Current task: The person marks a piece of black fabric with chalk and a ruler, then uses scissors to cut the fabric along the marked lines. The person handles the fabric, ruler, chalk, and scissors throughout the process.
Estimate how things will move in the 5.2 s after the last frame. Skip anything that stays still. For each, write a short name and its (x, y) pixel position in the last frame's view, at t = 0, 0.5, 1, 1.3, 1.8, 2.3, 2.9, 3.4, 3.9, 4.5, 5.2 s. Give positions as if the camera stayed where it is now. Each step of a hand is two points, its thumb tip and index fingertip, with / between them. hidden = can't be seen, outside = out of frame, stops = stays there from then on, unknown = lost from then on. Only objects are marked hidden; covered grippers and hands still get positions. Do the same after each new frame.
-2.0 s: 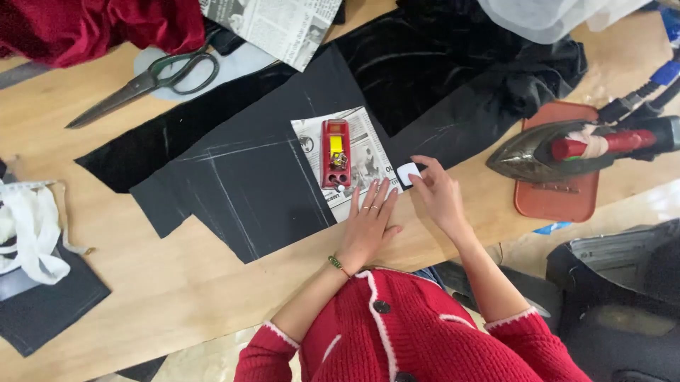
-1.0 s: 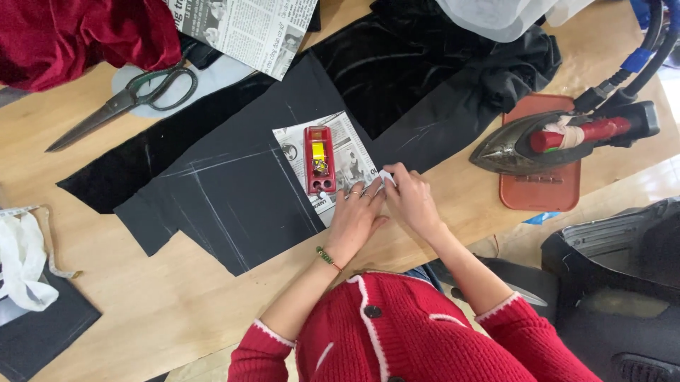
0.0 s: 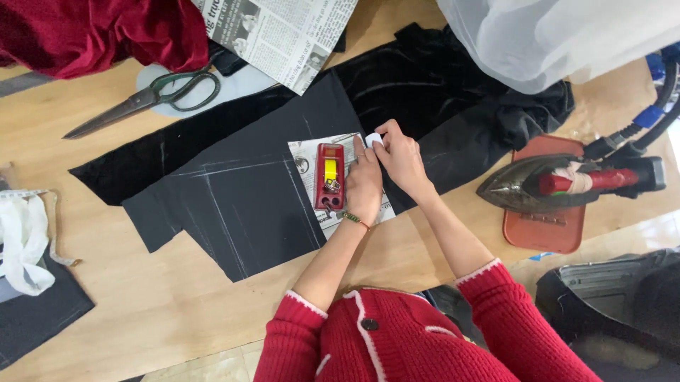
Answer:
white tailor's chalk: (373, 140) (368, 137) (366, 133) (377, 115) (301, 126) (291, 143) (276, 111) (366, 121) (357, 128) (375, 129) (370, 138)
left hand: (366, 157)/(370, 158) (368, 162)/(367, 153) (371, 161)/(366, 144) (379, 186)/(378, 178) (297, 183)/(297, 165) (304, 171)/(297, 151) (303, 170)/(296, 150) (404, 216)/(393, 188) (386, 166)/(362, 142) (380, 164)/(364, 142) (365, 161)/(366, 149)
right hand: (377, 145)/(378, 133) (369, 141)/(369, 129) (364, 137)/(364, 125) (380, 116)/(381, 103) (304, 129)/(306, 124) (294, 140)/(292, 138) (280, 115)/(281, 107) (367, 121)/(367, 120) (357, 128)/(360, 127) (375, 127)/(379, 129) (372, 142)/(371, 130)

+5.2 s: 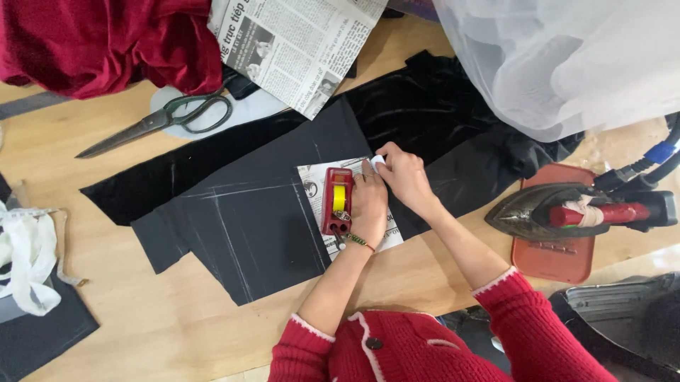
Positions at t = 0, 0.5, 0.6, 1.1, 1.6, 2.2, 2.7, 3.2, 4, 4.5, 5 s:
white tailor's chalk: (377, 162) (390, 173) (408, 181) (405, 232) (406, 241) (414, 251) (338, 167) (286, 178) (289, 171) (354, 135) (368, 263)
left hand: (372, 185)/(373, 173) (373, 185)/(374, 175) (373, 190)/(374, 177) (389, 248)/(395, 235) (390, 251)/(398, 239) (369, 287)/(370, 275) (318, 211)/(314, 190) (319, 205)/(314, 189) (317, 205)/(312, 189) (317, 210)/(311, 189) (317, 268)/(329, 254)
right hand: (379, 167)/(378, 155) (392, 173)/(391, 161) (412, 182)/(411, 169) (409, 232)/(407, 221) (408, 243)/(408, 236) (417, 254)/(421, 247) (343, 160)/(340, 153) (291, 182)/(291, 179) (296, 174)/(296, 170) (358, 116)/(354, 114) (375, 263)/(380, 255)

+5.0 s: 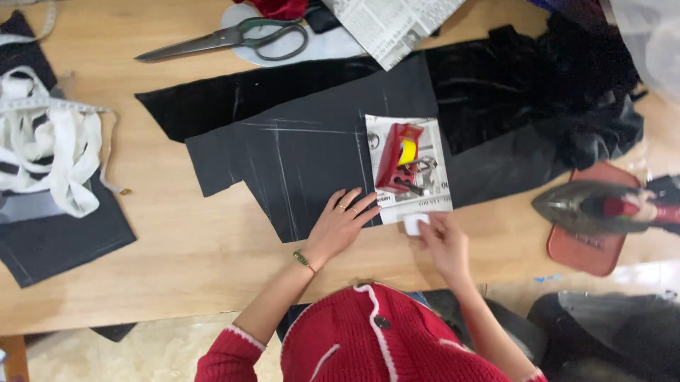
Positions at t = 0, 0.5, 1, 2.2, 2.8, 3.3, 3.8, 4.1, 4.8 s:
white tailor's chalk: (415, 223) (391, 220) (385, 219) (485, 183) stops
red tape dispenser: (399, 158) (399, 158) (399, 158) (400, 157) (472, 91) (488, 80) stops
small newspaper pattern piece: (408, 169) (408, 169) (408, 169) (408, 169) (416, 168) (208, 145) (108, 203) stops
clear ruler with red edge: outside outside outside outside outside outside outside outside (436, 207)
left hand: (361, 221)/(378, 208) (360, 221)/(382, 211) (362, 219)/(382, 208) (374, 156)/(360, 134) (376, 149)/(370, 148) (179, 187)/(172, 185) (134, 253)/(110, 270) (205, 215)/(171, 207) (444, 188)/(439, 149)
right hand: (422, 224)/(426, 219) (391, 224)/(392, 213) (386, 226)/(385, 218) (390, 206)/(404, 140) (447, 121)/(482, 81) (527, 92)/(540, 30) outside (570, 30)/(594, 19) (446, 307)/(463, 293)

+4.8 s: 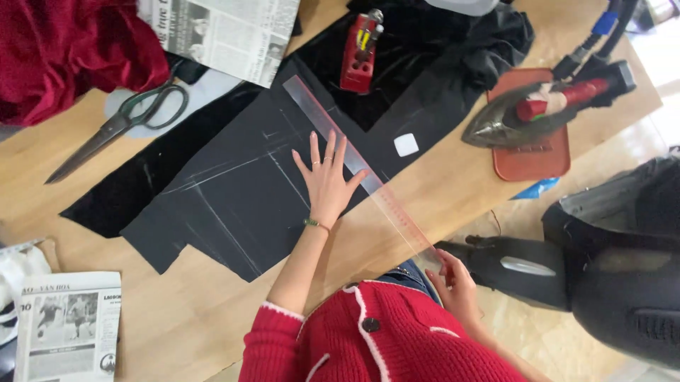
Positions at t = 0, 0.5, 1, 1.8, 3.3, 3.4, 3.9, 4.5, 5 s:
white tailor's chalk: (406, 144) (406, 144) (404, 144) (346, 106) (409, 186) (427, 187) (422, 254) (325, 138) (335, 97)
clear ruler with red edge: (375, 187) (389, 195) (387, 190) (380, 182) (389, 193) (389, 192) (371, 178) (190, 217) (171, 184)
left hand: (369, 168)/(345, 136) (377, 174)/(349, 128) (377, 172)/(349, 132) (378, 171)/(348, 132) (377, 171)/(348, 134) (377, 171)/(348, 134) (370, 171)/(324, 130) (214, 207)/(210, 206) (183, 184)/(168, 183)
right hand: (429, 272)/(440, 252) (417, 157)/(426, 144) (402, 149)/(415, 139) (346, 107)/(344, 91) (409, 186)/(404, 179) (429, 191)/(427, 178) (427, 255)/(430, 263) (330, 135)/(333, 133) (338, 98)/(337, 95)

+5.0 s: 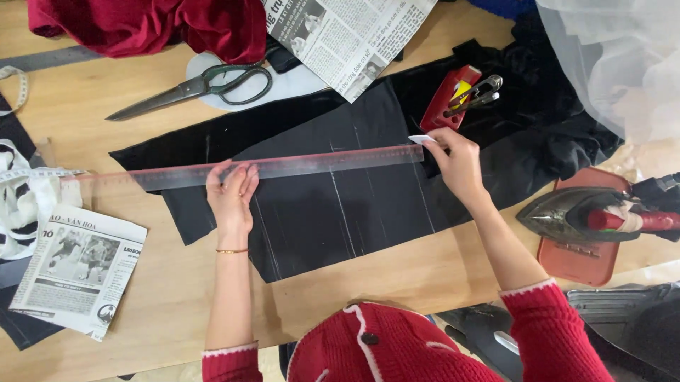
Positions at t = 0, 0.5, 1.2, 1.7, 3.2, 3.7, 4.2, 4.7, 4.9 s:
white tailor's chalk: (422, 139) (406, 142) (372, 143) (345, 142) (379, 303) (371, 327) (376, 336) stops
clear ruler with red edge: (239, 171) (226, 165) (212, 164) (223, 168) (360, 237) (358, 252) stops
left hand: (243, 168)/(228, 161) (243, 161)/(227, 155) (244, 164)/(229, 155) (244, 166)/(230, 161) (351, 219)/(332, 185) stops
right hand: (423, 140)/(424, 138) (407, 142)/(407, 142) (372, 141)/(372, 143) (346, 140)/(346, 140) (383, 307)/(382, 308) (374, 332)/(377, 334) (378, 339)/(379, 346) (380, 339)/(384, 348) (382, 339)/(386, 351)

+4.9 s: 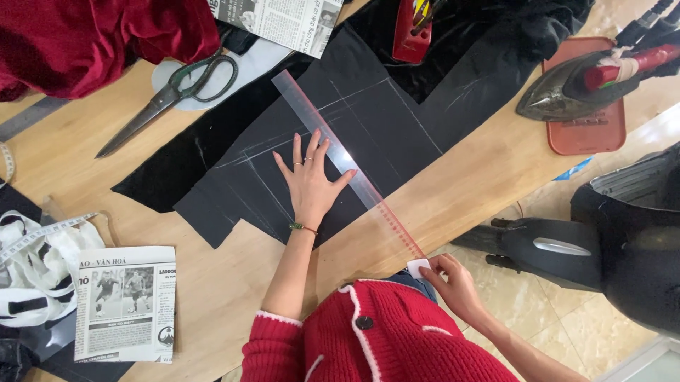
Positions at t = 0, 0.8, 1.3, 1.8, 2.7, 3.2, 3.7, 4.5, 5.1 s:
white tailor's chalk: (419, 267) (351, 136) (343, 140) (362, 153) (433, 245) (426, 248) (368, 176) (300, 186) (300, 186)
clear ruler with red edge: (371, 197) (371, 201) (370, 201) (371, 200) (372, 201) (307, 220) (210, 322) (148, 319) (145, 293)
large green-handled scissors: (167, 98) (167, 98) (167, 98) (167, 98) (167, 98) (167, 98) (167, 98) (165, 98) (293, 134)
left hand: (354, 170)/(328, 140) (352, 172)/(324, 138) (351, 174)/(324, 138) (366, 194)/(335, 154) (368, 196)/(334, 154) (358, 238)/(336, 208) (239, 293)/(220, 306) (153, 302)/(134, 313) (147, 298)/(130, 306)
right hand: (423, 269)/(430, 279) (354, 141)/(356, 124) (346, 147)/(343, 135) (365, 156)/(364, 142) (436, 254)/(441, 255) (429, 250)/(430, 254) (370, 178)/(375, 178) (211, 66)/(195, 59) (338, 150)/(342, 141)

